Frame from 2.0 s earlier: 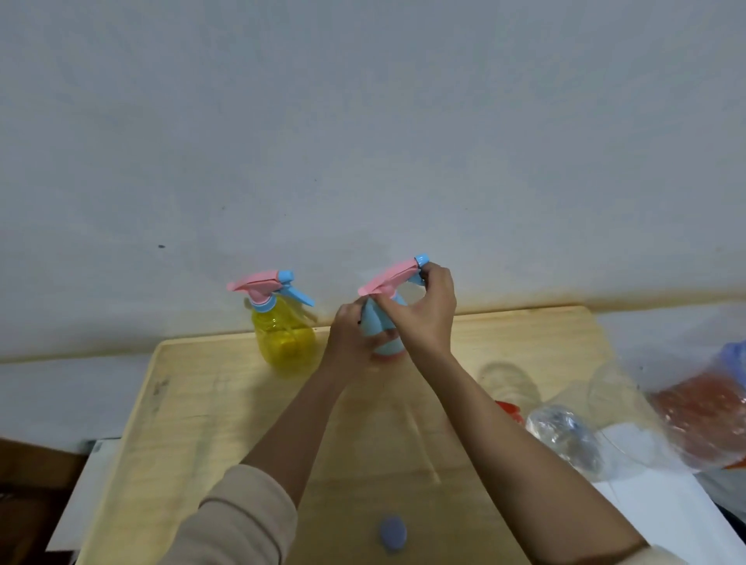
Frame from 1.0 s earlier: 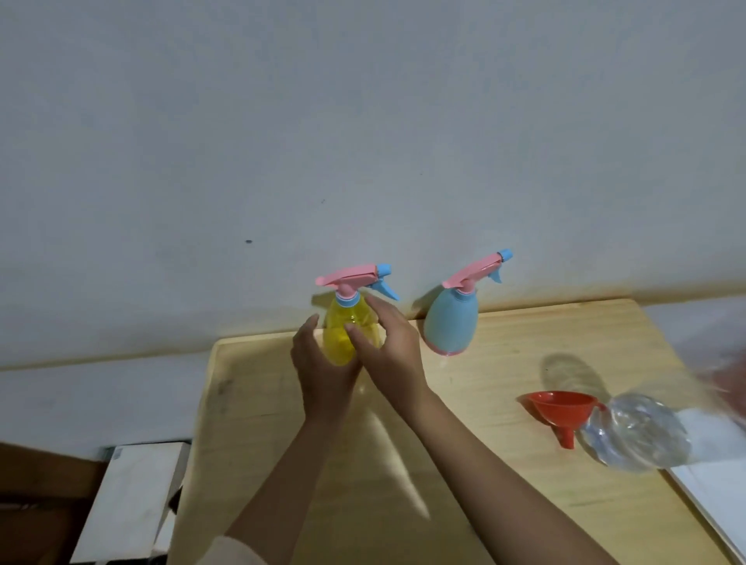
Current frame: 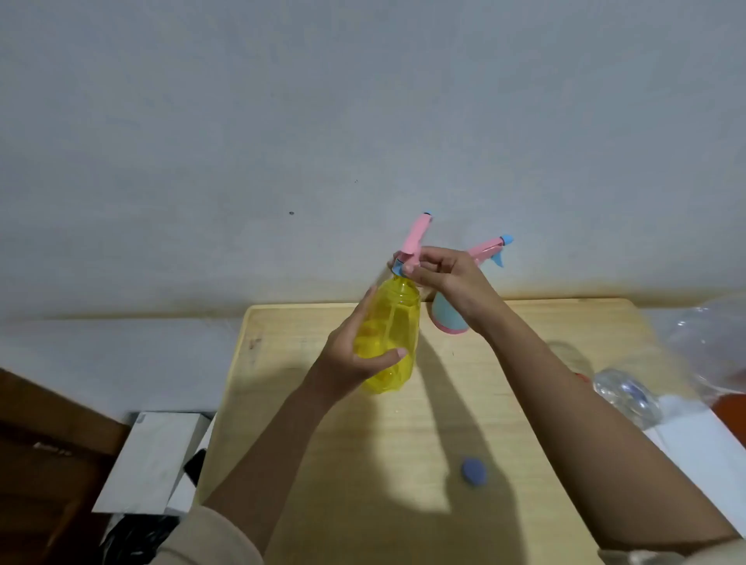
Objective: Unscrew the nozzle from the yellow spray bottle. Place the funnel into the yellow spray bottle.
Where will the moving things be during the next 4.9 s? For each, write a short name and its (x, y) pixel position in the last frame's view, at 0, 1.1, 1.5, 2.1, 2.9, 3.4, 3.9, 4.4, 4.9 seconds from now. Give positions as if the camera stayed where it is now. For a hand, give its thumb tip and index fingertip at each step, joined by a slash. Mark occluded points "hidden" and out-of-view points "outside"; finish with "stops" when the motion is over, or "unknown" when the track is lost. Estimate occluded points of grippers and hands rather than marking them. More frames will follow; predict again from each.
yellow translucent spray bottle: (388, 333) (441, 359) (391, 378) (401, 401) (407, 402) (406, 401) (407, 402) (409, 403) (406, 407)
pink and blue spray nozzle with tube: (413, 242) (524, 252) (592, 221) (504, 376) (485, 394) stops
red plastic funnel: (582, 377) (582, 377) (582, 377) (582, 377) (582, 377) (517, 366) (512, 361) (425, 340) (415, 345)
left hand: (403, 351)/(379, 284) (458, 374)/(425, 298) (417, 394)/(375, 329) (424, 429)/(388, 363) (429, 426)/(391, 366) (427, 425)/(388, 364) (428, 424)/(389, 364) (429, 431)/(383, 366) (421, 434)/(386, 368)
right hand: (403, 271)/(395, 266) (476, 270)/(468, 272) (541, 228)/(539, 231) (488, 398)/(494, 410) (529, 364)/(585, 349) (503, 362)/(535, 361) (499, 365)/(527, 347) (411, 367)/(440, 308) (407, 374)/(427, 320)

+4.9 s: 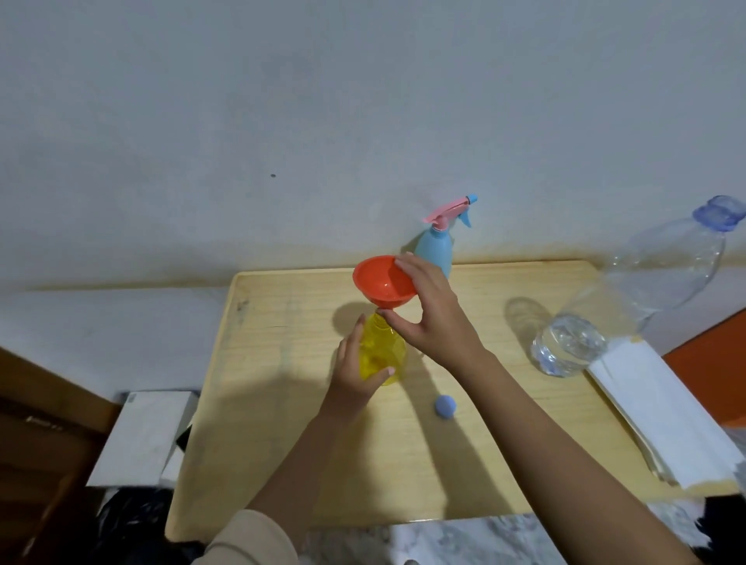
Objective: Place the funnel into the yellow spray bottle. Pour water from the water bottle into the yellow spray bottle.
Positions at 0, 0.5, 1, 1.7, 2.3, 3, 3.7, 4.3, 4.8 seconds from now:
red plastic funnel: (386, 282) (380, 302) stops
large clear plastic water bottle: (639, 287) (639, 287) (639, 287) (639, 287) (637, 294) (560, 280) (547, 341) (557, 331) (566, 323)
left hand: (394, 367)/(363, 313) (389, 370)/(367, 324) (387, 371)/(365, 324) (390, 373)/(349, 338) (737, 297)/(681, 222) (636, 269)/(574, 184) (505, 324)/(439, 294) (480, 316)/(416, 306) (478, 314)/(415, 307)
right hand: (378, 307)/(397, 261) (360, 328)/(391, 271) (354, 327)/(394, 270) (377, 333)/(415, 267) (604, 341)/(643, 304) (532, 303)/(567, 250) (516, 357)/(524, 296) (526, 349)/(524, 288) (541, 329)/(526, 278)

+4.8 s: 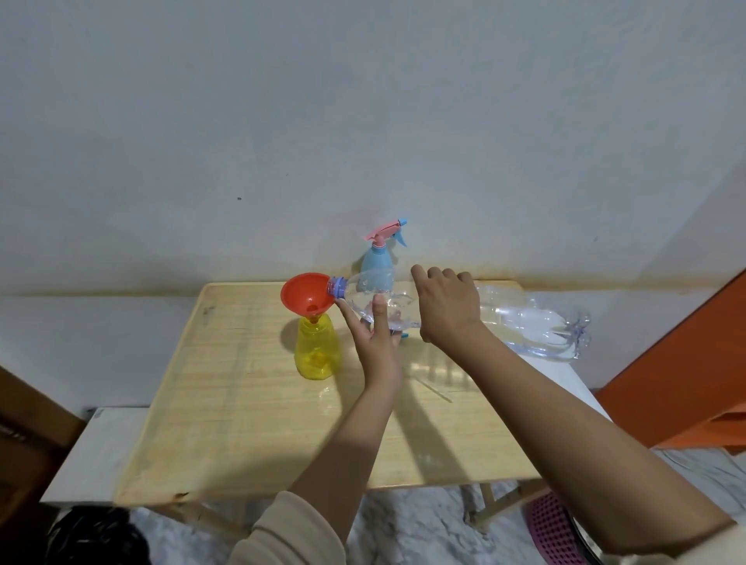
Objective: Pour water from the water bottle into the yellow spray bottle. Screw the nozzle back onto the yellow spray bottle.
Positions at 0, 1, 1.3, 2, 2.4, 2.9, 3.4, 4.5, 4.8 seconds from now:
red plastic funnel: (309, 295) (309, 295) (309, 295) (309, 295) (309, 295) (309, 295) (309, 295) (295, 285) (290, 277)
large clear plastic water bottle: (456, 311) (466, 304) (467, 300) (453, 320) (475, 305) (511, 300) (518, 304) (510, 298) (510, 298)
left hand: (378, 299)/(336, 297) (378, 297)/(341, 297) (377, 295)/(341, 296) (390, 288)/(338, 283) (479, 275)/(427, 229) (545, 281)/(522, 226) (537, 291)/(512, 252) (322, 337)/(306, 317) (322, 336)/(305, 313)
right hand: (432, 313)/(421, 274) (431, 302)/(420, 268) (427, 298)/(421, 266) (425, 327)/(426, 282) (451, 320)/(481, 283) (487, 310)/(512, 286) (502, 317)/(524, 290) (281, 314)/(312, 267) (282, 305)/(314, 259)

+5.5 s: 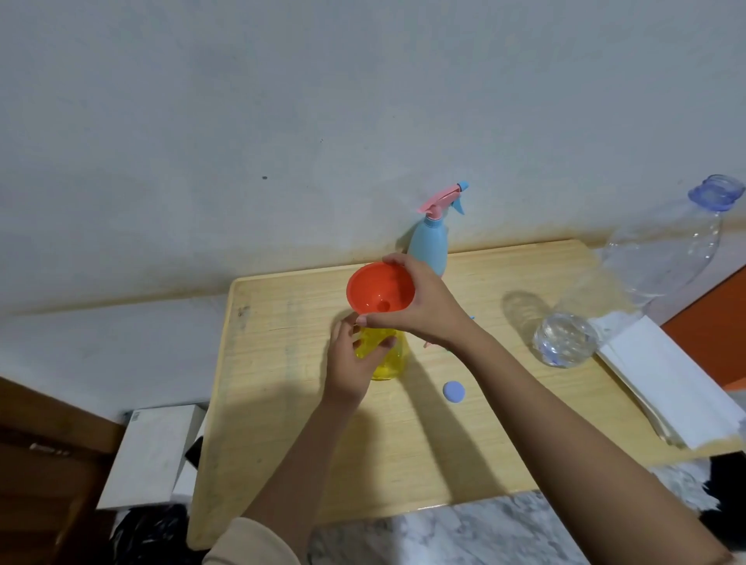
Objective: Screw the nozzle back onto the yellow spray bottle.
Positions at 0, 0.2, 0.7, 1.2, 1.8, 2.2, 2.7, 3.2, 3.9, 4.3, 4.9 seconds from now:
yellow translucent spray bottle: (381, 348) (383, 341) (384, 340) (384, 341) (385, 340) (385, 341) (383, 342) (392, 333) (401, 302) (396, 297) (412, 303)
pink and blue spray nozzle with tube: (443, 328) (443, 328) (443, 328) (443, 328) (451, 258) (438, 154) (382, 276) (397, 269) (434, 213) (403, 202) (440, 202)
red plastic funnel: (380, 290) (408, 265) (492, 322) (517, 325) stops
left hand: (394, 339)/(373, 313) (394, 338)/(372, 310) (392, 338)/(375, 310) (390, 338)/(373, 311) (391, 338)/(374, 312) (391, 337)/(373, 309) (401, 349)/(372, 310) (413, 355)/(375, 301) (421, 323)/(380, 253) (421, 319)/(379, 248) (441, 323)/(395, 249)
right hand: (358, 317)/(381, 255) (387, 288)/(410, 239) (470, 328)/(507, 298) (448, 326)/(463, 302) (446, 277)/(445, 271) (426, 188)/(426, 182) (378, 307)/(379, 290) (396, 296)/(389, 276) (404, 244)/(410, 225) (414, 240)/(418, 216) (418, 232)/(414, 225)

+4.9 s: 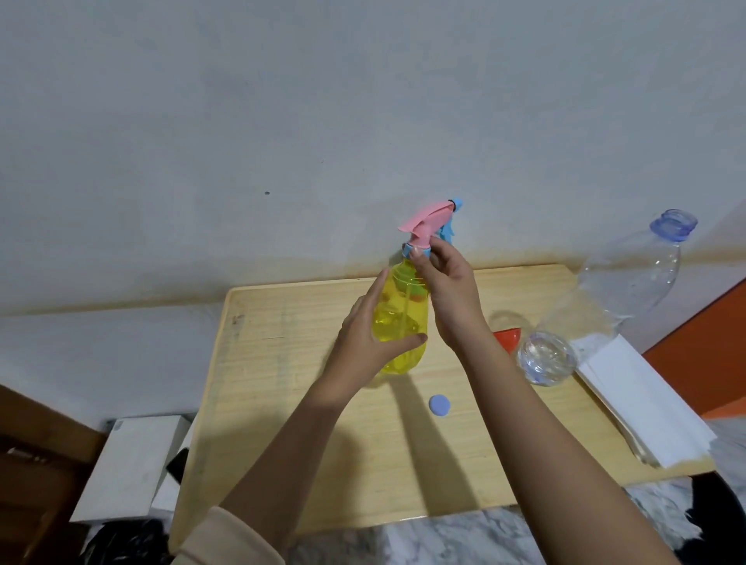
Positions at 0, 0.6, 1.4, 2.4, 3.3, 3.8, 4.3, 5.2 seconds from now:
yellow translucent spray bottle: (401, 316) (417, 310) (410, 357) outside outside outside (359, 418) (350, 272)
pink and blue spray nozzle with tube: (429, 222) (464, 224) (439, 264) (407, 476) (327, 463) (321, 449) (356, 331) (359, 217)
left hand: (427, 334)/(387, 264) (436, 349)/(403, 271) (430, 402)/(393, 319) outside (301, 544)/(281, 541) (283, 516)/(275, 500) (391, 449)/(349, 383) (366, 265)/(344, 258)
right hand: (408, 249)/(404, 242) (443, 242)/(437, 238) (418, 288)/(413, 280) (398, 492)/(398, 493) (316, 479)/(321, 482) (309, 467)/(303, 455) (335, 344)/(351, 328) (338, 226)/(368, 211)

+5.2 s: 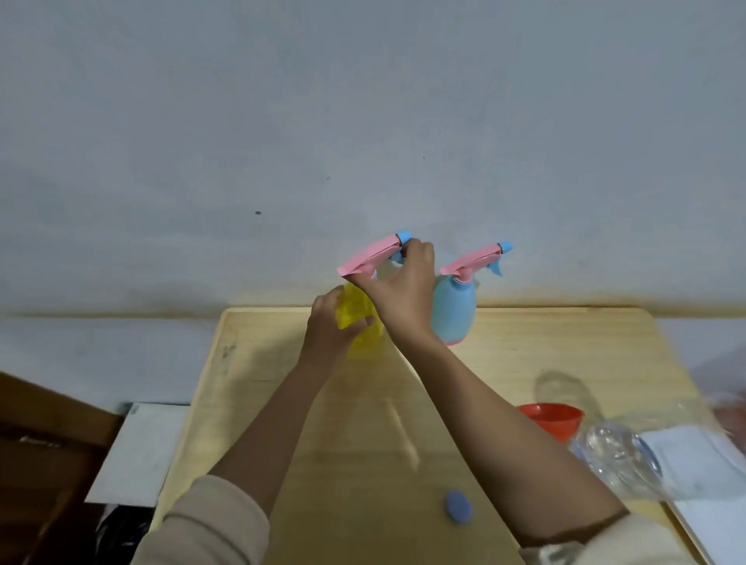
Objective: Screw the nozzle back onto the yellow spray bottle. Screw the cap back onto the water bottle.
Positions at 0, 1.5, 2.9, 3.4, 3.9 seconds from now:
large clear plastic water bottle: (676, 448) (676, 448) outside (743, 451) outside
small blue bottle cap: (458, 506) (458, 506) outside outside outside
left hand: (379, 316)/(355, 293) (687, 449)/(673, 357) outside outside outside
right hand: (344, 267)/(387, 244) (471, 498)/(491, 474) outside outside outside

